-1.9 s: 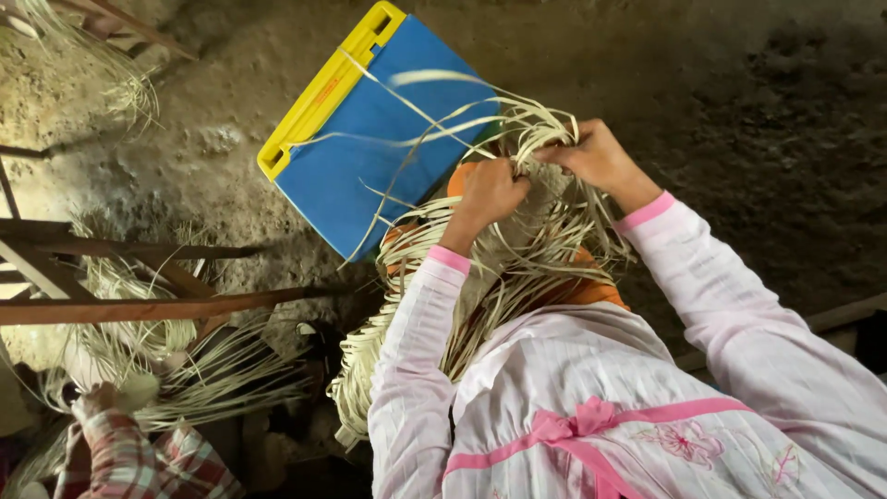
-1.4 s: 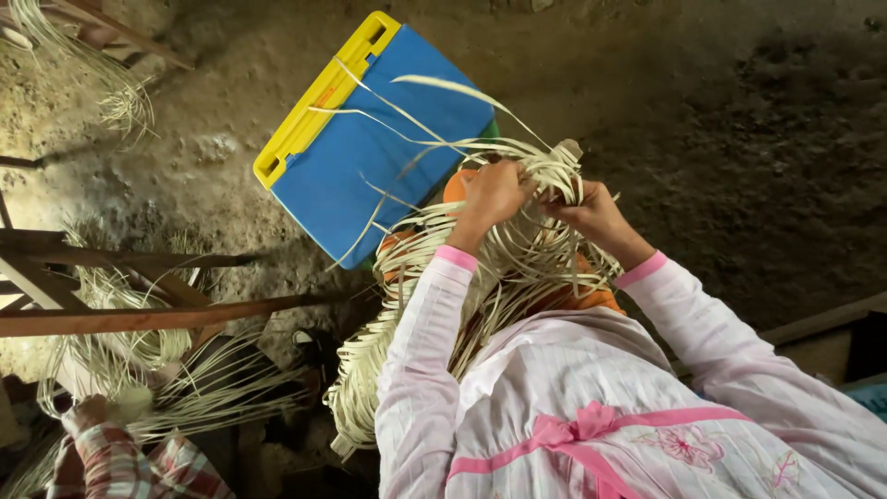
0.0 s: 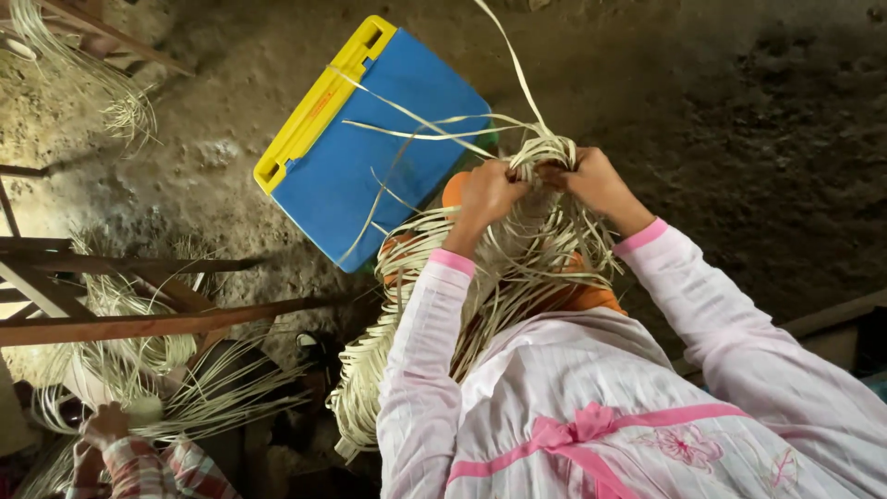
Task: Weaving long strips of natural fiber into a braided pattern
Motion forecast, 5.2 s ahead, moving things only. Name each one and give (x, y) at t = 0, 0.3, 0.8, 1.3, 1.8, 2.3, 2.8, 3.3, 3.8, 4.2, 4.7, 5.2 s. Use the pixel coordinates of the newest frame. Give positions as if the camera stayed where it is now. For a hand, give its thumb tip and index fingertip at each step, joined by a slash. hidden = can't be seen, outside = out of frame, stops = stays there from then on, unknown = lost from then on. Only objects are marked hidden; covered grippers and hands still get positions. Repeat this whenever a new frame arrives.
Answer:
woven braid of pale fiber strips: (492, 270) (491, 271) (489, 271) (490, 270) (496, 272) (498, 261) (470, 246) (497, 261) (496, 265) (493, 263) (488, 266) (497, 275)
left hand: (528, 184)/(519, 183) (533, 178)/(521, 182) (526, 181)/(513, 168) (523, 176)/(509, 178) (533, 179)/(521, 182) (566, 124)/(582, 140) (750, 275)/(857, 243) (544, 164)/(561, 144) (576, 177)/(575, 167) (585, 185)/(571, 174) (559, 165)/(572, 165) (584, 159)/(577, 103)
right hand: (539, 171)/(546, 174) (537, 172)/(545, 174) (529, 178)/(533, 172) (535, 172)/(539, 166) (542, 187)/(546, 172) (542, 187)/(546, 188) (561, 180)/(567, 184) (569, 199)/(566, 200) (646, 210)/(627, 225) (641, 320)/(643, 312) (546, 180)/(568, 172) (606, 212)/(616, 203)

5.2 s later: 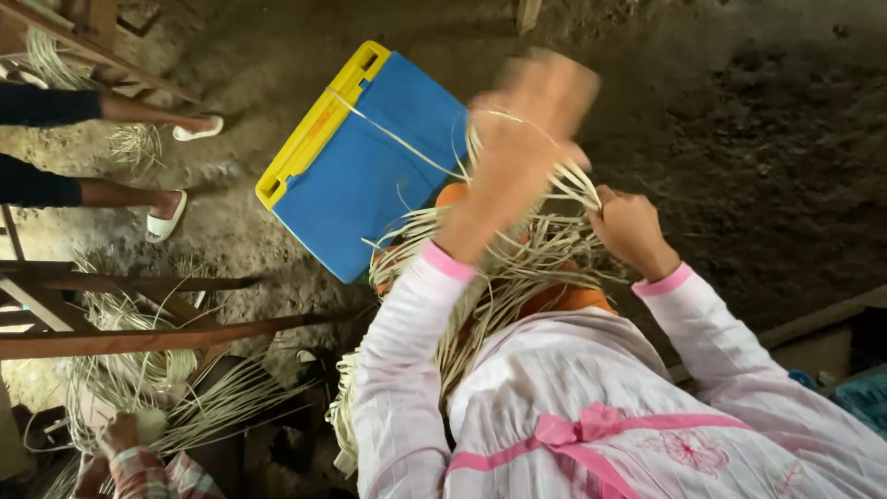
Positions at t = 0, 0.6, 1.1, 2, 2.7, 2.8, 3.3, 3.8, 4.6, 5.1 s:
woven braid of pale fiber strips: (488, 274) (491, 282) (471, 267) (472, 264) (466, 262) (470, 262) (474, 260) (467, 259) (448, 273) (452, 264)
left hand: (563, 161)/(554, 111) (573, 210)/(585, 164) (384, 43)/(397, 39) (460, 43)/(479, 71) (499, 139)/(501, 131) (510, 156)/(508, 159) (495, 176)/(501, 176) (497, 163)/(492, 164) (132, 346)/(135, 386) (463, 164)/(466, 184)
right hand: (590, 214)/(599, 205) (586, 204)/(594, 194) (586, 214)/(589, 222) (559, 232)/(570, 252) (519, 220)/(518, 199) (509, 231)/(512, 228) (521, 171)/(517, 166) (513, 178)/(518, 174) (519, 182)/(522, 176) (526, 186)/(524, 178)

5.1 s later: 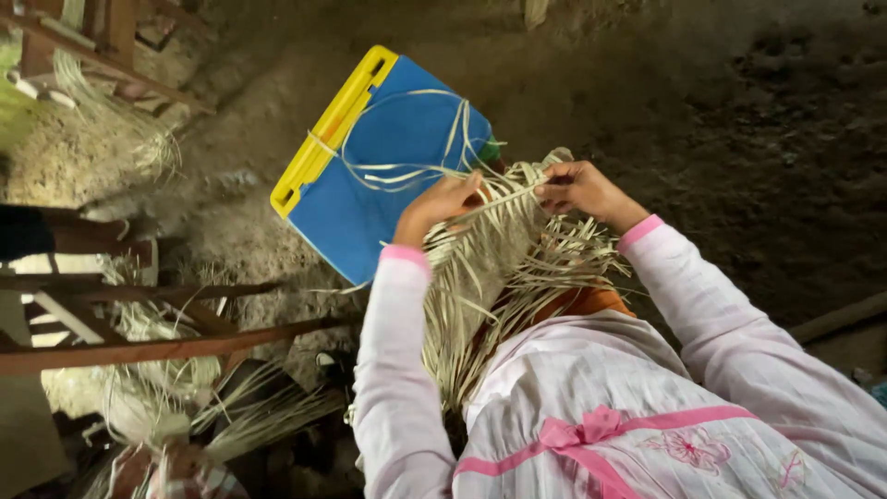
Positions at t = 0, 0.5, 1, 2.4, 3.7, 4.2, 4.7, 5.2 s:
woven braid of pale fiber strips: (464, 274) (483, 264) (488, 276) (461, 282) (469, 278) (460, 272) (465, 266) (461, 275)
left hand: (472, 174)/(476, 193) (494, 16)/(468, 32) (521, 176)/(511, 179) (217, 313)/(202, 334) (482, 201)/(483, 203) (471, 201)/(476, 200) (470, 199)/(475, 200) (459, 197)/(465, 198)
right hand: (537, 192)/(535, 184) (534, 191)/(535, 184) (532, 192)/(533, 183) (539, 184)/(541, 189) (476, 159)/(494, 170) (477, 99)/(477, 104) (510, 46)/(528, 20) (482, 181)/(477, 180)

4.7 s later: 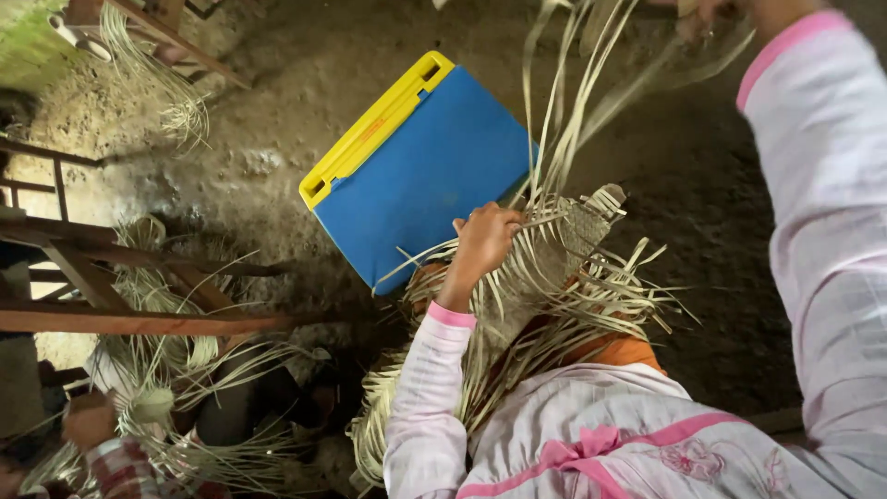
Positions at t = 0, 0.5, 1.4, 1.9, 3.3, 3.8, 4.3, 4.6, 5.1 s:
woven braid of pale fiber strips: (502, 294) (494, 302) (486, 306) (487, 311) (497, 316) stops
left hand: (517, 227)/(522, 229) (504, 222)/(509, 223) (498, 224)/(505, 224) (511, 224)/(515, 228) (533, 232)/(536, 233) (525, 233)/(533, 231) (529, 230)/(532, 227) stops
right hand: (590, 80)/(612, 57) (533, 211)/(527, 208) (512, 211)/(516, 201) (526, 243)/(522, 241) (533, 247)/(534, 238) (564, 176)/(568, 177) (538, 212)/(542, 211) (540, 250)/(549, 251) (553, 239)/(554, 231)

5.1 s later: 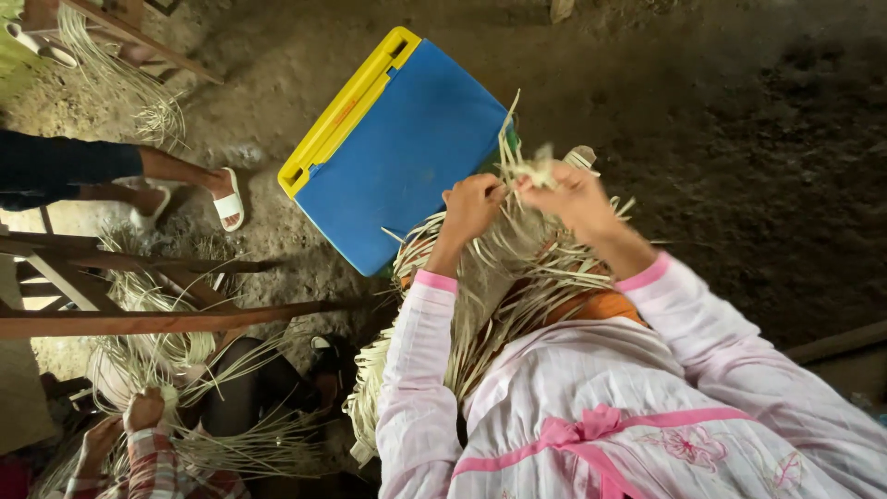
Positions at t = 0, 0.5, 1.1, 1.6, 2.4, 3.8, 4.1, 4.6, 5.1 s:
right hand: (521, 195)/(522, 187) (516, 204)/(520, 216) (521, 217)/(533, 208) (526, 194)/(529, 201) (515, 176)/(532, 175) (523, 205)/(537, 221) (524, 220)/(532, 218) (529, 210)/(537, 218) (536, 175)/(554, 185)

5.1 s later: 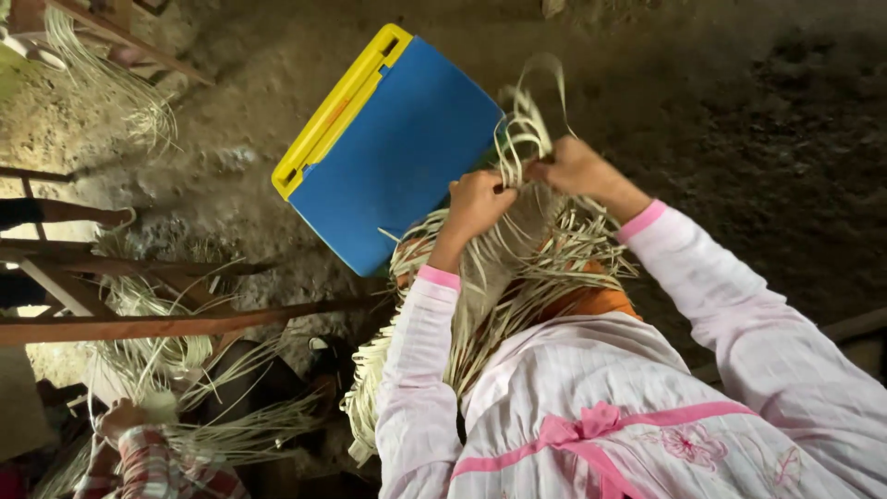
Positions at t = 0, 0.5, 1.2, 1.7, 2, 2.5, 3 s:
left hand: (513, 193)/(504, 197) (512, 186)/(507, 193) (517, 181)/(509, 192) (523, 183)/(520, 184) (524, 191)/(510, 196) stops
right hand: (530, 171)/(548, 180) (535, 190)/(548, 181) (535, 192)/(547, 198) (525, 204)/(532, 206) (543, 169)/(544, 182) (531, 174)/(550, 177) (547, 199)/(550, 196)

